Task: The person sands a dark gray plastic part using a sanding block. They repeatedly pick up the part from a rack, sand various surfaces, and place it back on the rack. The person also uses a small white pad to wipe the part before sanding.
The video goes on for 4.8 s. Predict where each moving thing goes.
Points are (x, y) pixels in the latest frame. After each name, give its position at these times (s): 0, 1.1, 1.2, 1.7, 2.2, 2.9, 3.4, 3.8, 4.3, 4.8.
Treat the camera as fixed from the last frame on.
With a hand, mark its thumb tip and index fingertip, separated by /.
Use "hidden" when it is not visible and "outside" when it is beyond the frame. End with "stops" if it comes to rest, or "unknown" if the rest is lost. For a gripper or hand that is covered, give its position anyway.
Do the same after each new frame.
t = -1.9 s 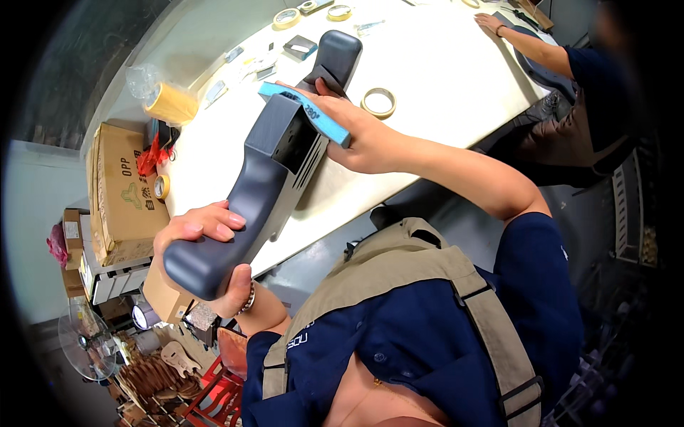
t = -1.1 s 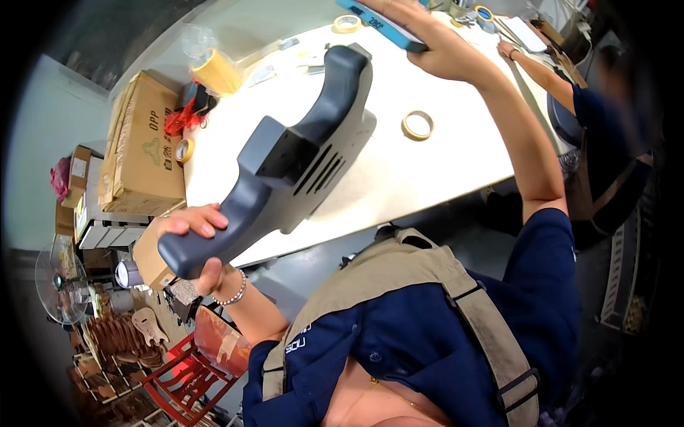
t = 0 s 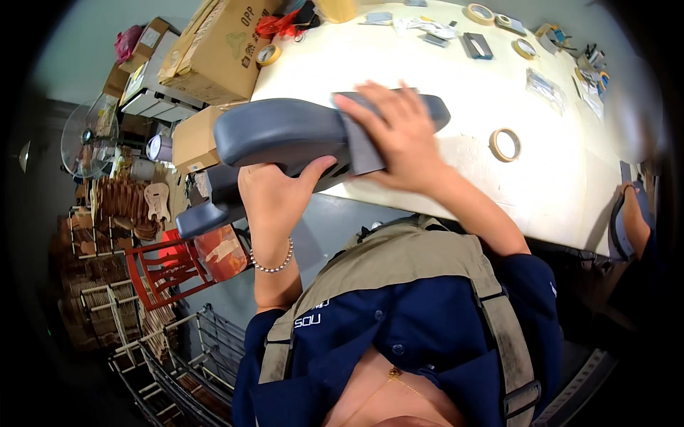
dark gray guitar body: (310, 149) (300, 161) (294, 167) (292, 170) (308, 171) (359, 104) (418, 92) (423, 109) (450, 97) (438, 99)
blue and gray sanding block: (366, 133) (382, 134) (376, 141) (368, 146) (391, 135) (436, 89) outside (522, 49) (559, 13) (519, 5)
left hand: (328, 159)/(296, 132) (164, 219)/(177, 197) (164, 228)/(173, 206) (160, 231)/(170, 208) (182, 251)/(198, 187) (256, 186)/(246, 149) (324, 167)/(314, 123) (354, 159)/(345, 113) (386, 162)/(377, 115) (342, 172)/(331, 127)
right hand: (352, 171)/(346, 94) (378, 142)/(365, 120) (377, 146)/(360, 130) (379, 153)/(355, 139) (384, 126)/(364, 141) (449, 91)/(425, 86) (545, 25)/outside (470, 81)/(464, 35) (543, 41)/outside (532, 7)/outside

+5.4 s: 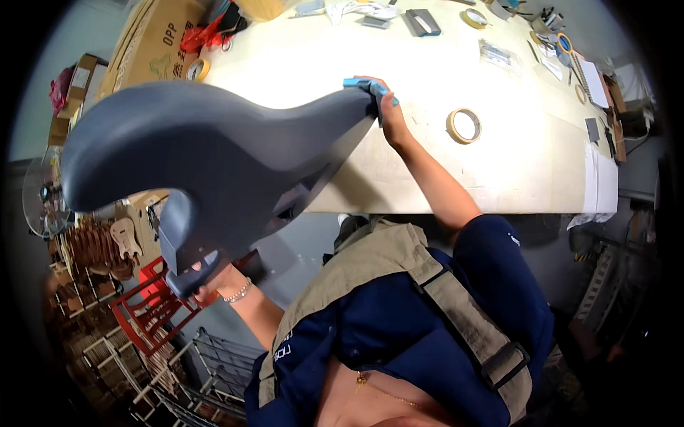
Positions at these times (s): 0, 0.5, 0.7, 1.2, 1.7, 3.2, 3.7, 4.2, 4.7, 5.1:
dark gray guitar body: (235, 160) (284, 166) (310, 176) (325, 180) (324, 181) (330, 177) (330, 177) (333, 183) stops
blue and gray sanding block: (371, 90) (381, 81) (390, 89) (322, 138) (343, 101) (276, 191) (301, 177) (406, 186) (392, 135) (370, 116)
left hand: (198, 285)/(183, 264) (267, 260)/(253, 234) (299, 258)/(289, 237) (314, 253)/(307, 233) (313, 252)/(306, 236) (319, 251)/(314, 232) (308, 256)/(300, 237) (303, 260)/(298, 243) stops
right hand: (391, 90)/(358, 79) (367, 73)/(368, 83) (374, 84)/(385, 78) (302, 163)/(291, 136) (320, 125)/(313, 100) (275, 233)/(252, 210) (292, 205)/(276, 177) (394, 210)/(379, 177) (379, 160)/(367, 122) (363, 151)/(344, 117)

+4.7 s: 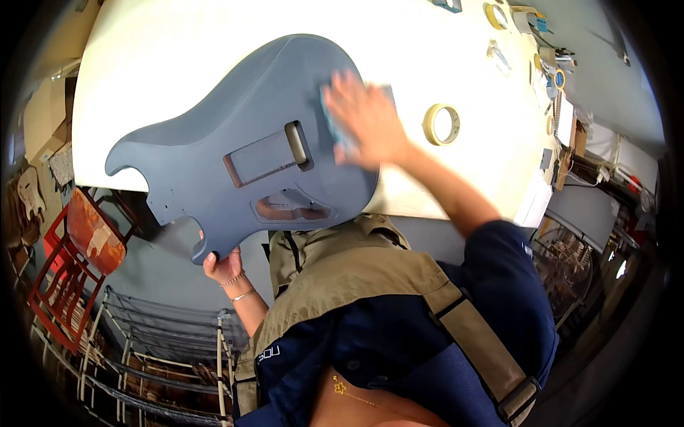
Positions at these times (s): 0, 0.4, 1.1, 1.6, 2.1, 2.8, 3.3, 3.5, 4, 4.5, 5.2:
dark gray guitar body: (251, 149) (252, 153) (250, 152) (255, 147) (246, 157) (247, 151) (242, 159) (242, 157) (242, 149) (245, 146) (241, 161)
blue and gray sanding block: (358, 117) (338, 85) (344, 97) (273, 226) (287, 192) (208, 174) (168, 156) (178, 192) (246, 225) (231, 220) (248, 242)
left hand: (211, 255)/(203, 229) (212, 256)/(204, 229) (208, 249)/(202, 222) (184, 250)/(208, 213) (193, 243)/(207, 214) (194, 242)/(212, 210) (187, 236)/(216, 208) (190, 231)/(212, 206) (192, 229)/(216, 204) (188, 233)/(203, 206) (197, 230)/(213, 203)
right hand: (330, 145)/(327, 90) (312, 131)/(299, 77) (325, 155)/(313, 105) (238, 252)/(236, 211) (264, 198)/(272, 161) (187, 213)/(165, 182) (144, 195)/(129, 161) (173, 209)/(150, 182) (221, 242)/(202, 217) (225, 229)/(203, 203) (270, 259)/(216, 222)

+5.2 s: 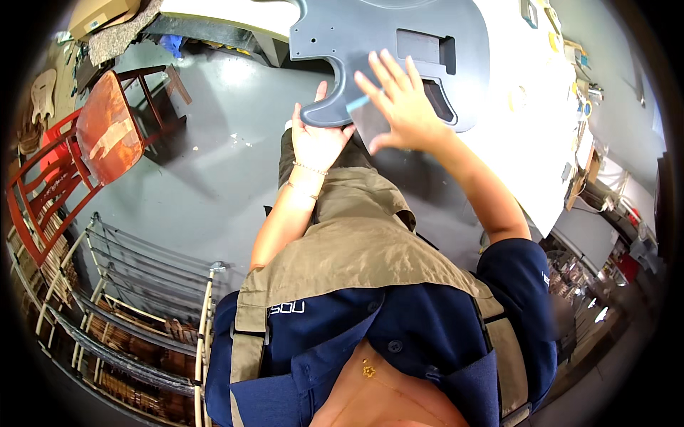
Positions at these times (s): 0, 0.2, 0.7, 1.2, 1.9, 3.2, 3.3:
blue and gray sanding block: (372, 120) (374, 136) (385, 131) (369, 78) (334, 86) (497, 135) (495, 128)
left hand: (297, 102)/(328, 81) (298, 102)/(328, 83) (294, 100)/(333, 82) (297, 101)/(340, 87) (298, 103)/(342, 88) (283, 110)/(324, 89) (290, 110)/(323, 91)
right hand: (376, 152)/(356, 81) (373, 137)/(365, 102) (386, 111)/(391, 100) (371, 123)/(365, 60) (355, 76)/(324, 66) (472, 143)/(489, 119) (467, 140)/(482, 113)

